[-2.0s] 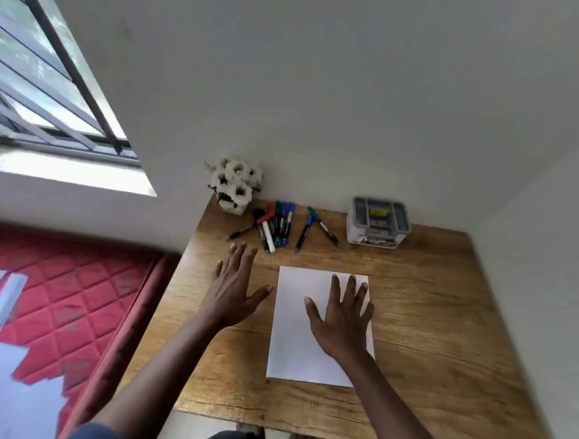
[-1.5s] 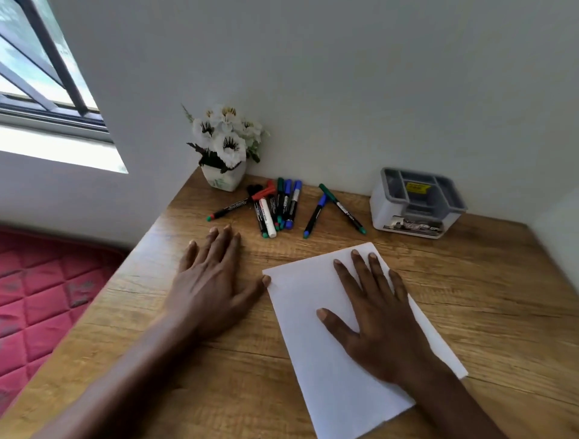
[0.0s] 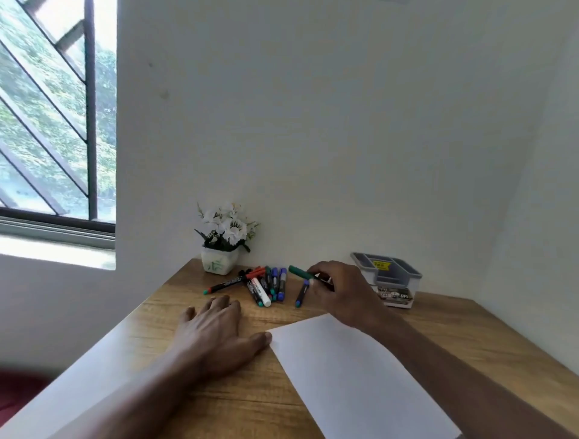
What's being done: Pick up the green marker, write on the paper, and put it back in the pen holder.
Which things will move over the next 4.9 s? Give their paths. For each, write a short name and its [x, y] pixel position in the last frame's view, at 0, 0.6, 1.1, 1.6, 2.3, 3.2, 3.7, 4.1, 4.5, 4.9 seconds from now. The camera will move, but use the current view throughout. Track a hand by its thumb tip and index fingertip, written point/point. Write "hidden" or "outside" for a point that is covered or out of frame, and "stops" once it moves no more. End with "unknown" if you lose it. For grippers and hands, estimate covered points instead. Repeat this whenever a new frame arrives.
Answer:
white paper sheet: [357, 382] [357, 382] [357, 382] [357, 382] [372, 377] [368, 380] stops
green marker: [315, 278] [292, 317] [314, 297] [329, 334] [326, 324] [312, 311] [312, 311] [312, 310] [312, 310] [318, 307]
green marker cap: [299, 272] [273, 314] [256, 305] [253, 315] stops
left hand: [271, 327]/[244, 295] [280, 319]/[289, 309] [249, 304]/[249, 296] [268, 312]/[233, 290] [267, 328]/[235, 306] stops
right hand: [315, 281]/[308, 274] [287, 321]/[277, 299] [314, 309]/[294, 283] [298, 315]/[305, 322] [288, 319]/[275, 324] [275, 332]/[284, 339] [275, 330]/[285, 336] [276, 328]/[285, 336] [279, 329]/[287, 337] [281, 321]/[288, 333]

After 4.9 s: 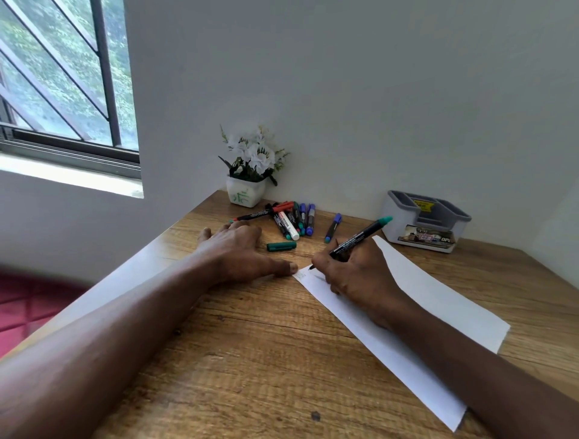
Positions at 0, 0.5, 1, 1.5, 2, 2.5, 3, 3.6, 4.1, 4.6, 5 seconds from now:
green marker: [354, 241] [350, 242] [354, 242] [357, 240] [375, 241] [367, 244] [363, 243] [368, 223] [374, 211] [431, 188] [414, 172]
green marker cap: [281, 246] [281, 246] [281, 246] [281, 246] [288, 246] [291, 236] [313, 244] [323, 235] [360, 198] [451, 155] [425, 151]
left hand: [297, 262]/[263, 237] [298, 262]/[263, 247] [297, 261]/[262, 238] [298, 260]/[262, 239] [289, 242]/[285, 221] [283, 239]/[288, 233] [303, 245]/[313, 241] [315, 241]/[314, 237] [308, 253]/[291, 219] [298, 254]/[277, 231] [296, 254]/[279, 236]
right hand: [312, 252]/[318, 265] [312, 258]/[319, 266] [314, 256]/[321, 265] [317, 254]/[323, 264] [337, 240]/[326, 236] [340, 234]/[331, 235] [331, 236]/[328, 240] [330, 218]/[333, 230] [376, 204]/[355, 194] [425, 174]/[459, 145] [412, 170]/[428, 140]

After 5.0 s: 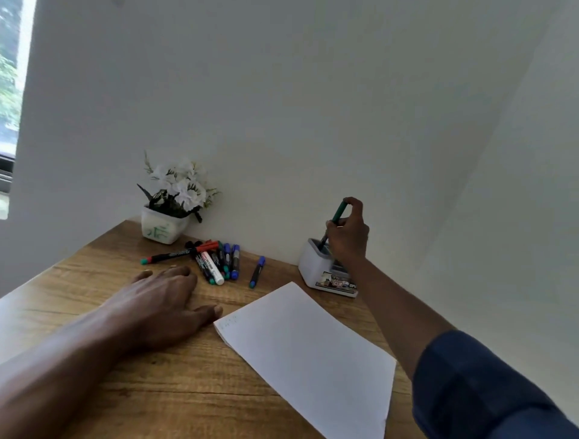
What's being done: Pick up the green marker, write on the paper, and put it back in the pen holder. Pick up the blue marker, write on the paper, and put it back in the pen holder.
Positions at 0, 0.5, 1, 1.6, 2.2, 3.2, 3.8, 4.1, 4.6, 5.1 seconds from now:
green marker: [332, 226] [319, 235] stops
green marker cap: [341, 209] [321, 228] stops
thin blue marker: [257, 272] [257, 272] [257, 274] [275, 243] [250, 289] [255, 277] [264, 264] [309, 277] [293, 303] [286, 292]
slim blue marker cap: [261, 261] [261, 261] [266, 242] [274, 214] [234, 286] [208, 271] [204, 295] stops
left hand: [223, 303]/[202, 280] [227, 301]/[204, 275] [225, 303]/[204, 276] [227, 302]/[205, 276] [228, 281]/[237, 268] [202, 279]/[198, 274] [227, 301]/[196, 276] [231, 308]/[186, 268] [226, 321]/[194, 271] [228, 321]/[196, 275]
right hand: [330, 224]/[344, 201] [325, 235]/[327, 216] [255, 263]/[262, 257] [271, 236]/[275, 224] [243, 293]/[235, 281] [259, 285]/[251, 248] [269, 273]/[254, 262] [289, 276]/[283, 270] [265, 296]/[252, 298] [251, 311]/[259, 315]

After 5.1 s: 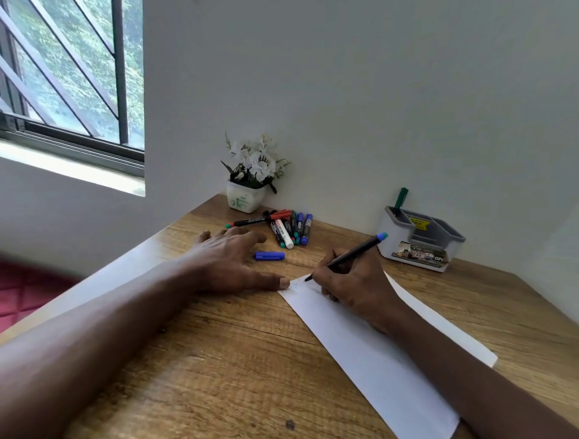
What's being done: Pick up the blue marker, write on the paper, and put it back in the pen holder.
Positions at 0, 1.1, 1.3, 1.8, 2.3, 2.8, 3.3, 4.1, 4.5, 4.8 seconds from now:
thin blue marker: [348, 256] [351, 254] [352, 254] [354, 253] [355, 254] [356, 253] [370, 251] [358, 257] [349, 259] [350, 250]
slim blue marker cap: [270, 256] [270, 256] [270, 256] [270, 256] [270, 256] [270, 256] [270, 256] [286, 250] [298, 257] [306, 254]
left hand: [289, 278]/[267, 238] [289, 279]/[268, 242] [288, 278]/[268, 243] [288, 279]/[267, 243] [288, 277]/[267, 243] [288, 277]/[268, 243] [290, 276]/[271, 244] [286, 254]/[290, 249] [298, 260]/[302, 256] [304, 259]/[305, 254]
right hand: [313, 272]/[320, 276] [315, 266]/[323, 275] [315, 263]/[324, 273] [315, 262]/[326, 270] [316, 260]/[328, 267] [318, 260]/[327, 267] [333, 255]/[335, 264] [334, 249]/[326, 253] [320, 254]/[321, 257] [317, 245]/[316, 252]

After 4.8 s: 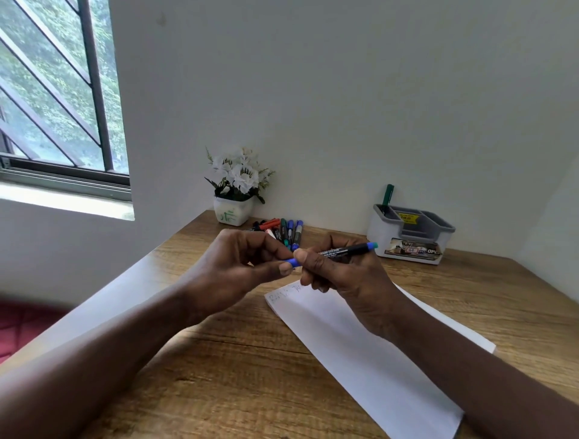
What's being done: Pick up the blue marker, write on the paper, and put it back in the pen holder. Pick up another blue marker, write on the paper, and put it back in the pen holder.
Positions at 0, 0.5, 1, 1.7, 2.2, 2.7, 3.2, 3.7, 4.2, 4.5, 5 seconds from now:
thin blue marker: [335, 253] [375, 226] [433, 194] [389, 201] stops
slim blue marker cap: [292, 262] [341, 214] [445, 171] [392, 193] stops
thick blue marker: [298, 234] [298, 234] [298, 234] [298, 234] [298, 234] [302, 226] [308, 260] [313, 267] [327, 280] [325, 283] [337, 254]
wide blue marker cap: [299, 224] [299, 224] [299, 224] [299, 224] [299, 224] [295, 211] [290, 256] [298, 263] [280, 265] [282, 272] [277, 271]
left hand: [290, 268]/[291, 262] [283, 260]/[275, 247] [282, 267]/[274, 262] [284, 266]/[277, 259] [288, 275]/[279, 255] [286, 276]/[280, 248] [291, 253]/[295, 233] [295, 258]/[300, 251] [279, 261]/[277, 256] [283, 264]/[276, 263] [279, 280]/[260, 251]
right hand: [302, 252]/[302, 259] [355, 216]/[344, 214] [431, 185]/[442, 170] [385, 207]/[398, 182] [305, 227]/[306, 223] [293, 226]/[304, 223] [300, 261]/[305, 267] [306, 272]/[311, 271] [321, 276]/[317, 278] [314, 280]/[310, 272] [336, 250]/[321, 219]

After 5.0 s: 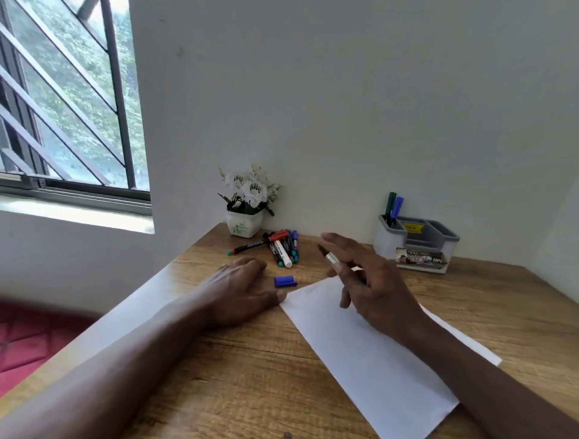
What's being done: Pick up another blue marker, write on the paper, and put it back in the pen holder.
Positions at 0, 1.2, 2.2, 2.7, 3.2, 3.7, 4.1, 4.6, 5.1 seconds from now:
thick blue marker: [338, 264] [350, 270] [352, 270] [355, 269] [354, 269] [357, 269] [359, 268] [374, 262] [367, 262]
left hand: [285, 288]/[269, 261] [291, 293]/[273, 266] [290, 295]/[272, 264] [290, 294]/[272, 265] [290, 295]/[272, 265] [290, 295]/[272, 264] [290, 294]/[273, 265] [282, 280]/[282, 252] [291, 273]/[291, 268]
right hand: [338, 260]/[323, 231] [328, 277]/[335, 284] [330, 276]/[338, 284] [331, 275]/[341, 281] [333, 273]/[344, 279] [334, 272]/[346, 280] [336, 271]/[345, 277] [346, 261]/[345, 260] [345, 247]/[334, 256]

